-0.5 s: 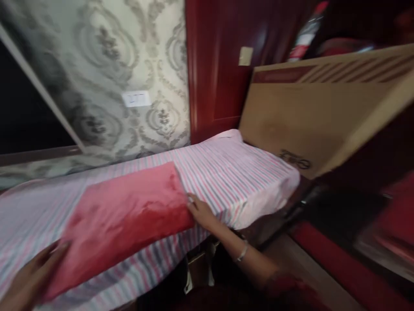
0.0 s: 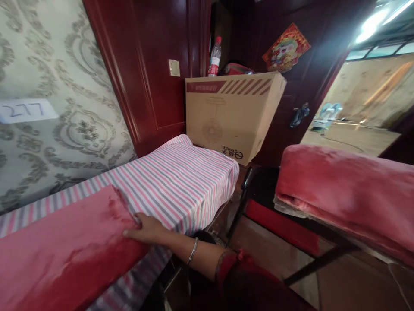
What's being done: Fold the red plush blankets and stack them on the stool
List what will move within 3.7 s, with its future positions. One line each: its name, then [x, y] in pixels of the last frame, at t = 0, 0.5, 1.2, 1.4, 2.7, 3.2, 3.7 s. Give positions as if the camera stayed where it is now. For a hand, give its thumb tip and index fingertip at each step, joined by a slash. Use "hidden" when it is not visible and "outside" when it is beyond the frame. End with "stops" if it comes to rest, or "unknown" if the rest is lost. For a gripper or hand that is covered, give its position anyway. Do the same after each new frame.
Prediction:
folded red plush blanket: [55, 252] [41, 292] [86, 272] [96, 262] [49, 271] [82, 270] [84, 265]
right hand: [125, 228]/[130, 218] [119, 239]/[122, 225] [135, 199]/[136, 193] [142, 196]/[145, 192] [113, 199]/[116, 189] [128, 214]/[132, 210] [123, 227]/[127, 204]

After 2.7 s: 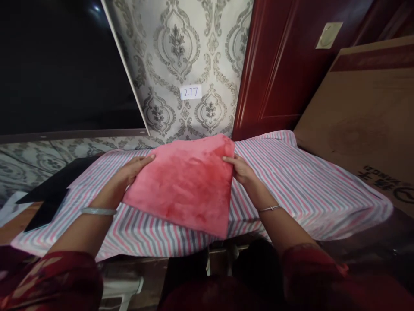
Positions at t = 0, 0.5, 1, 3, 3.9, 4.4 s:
folded red plush blanket: [184, 181] [189, 192] [192, 190] hidden hidden hidden
left hand: [159, 158]/[156, 164] [164, 175]/[160, 174] [169, 172]/[164, 162] unknown
right hand: [221, 160]/[221, 153] [221, 176]/[221, 174] [219, 183]/[221, 168] unknown

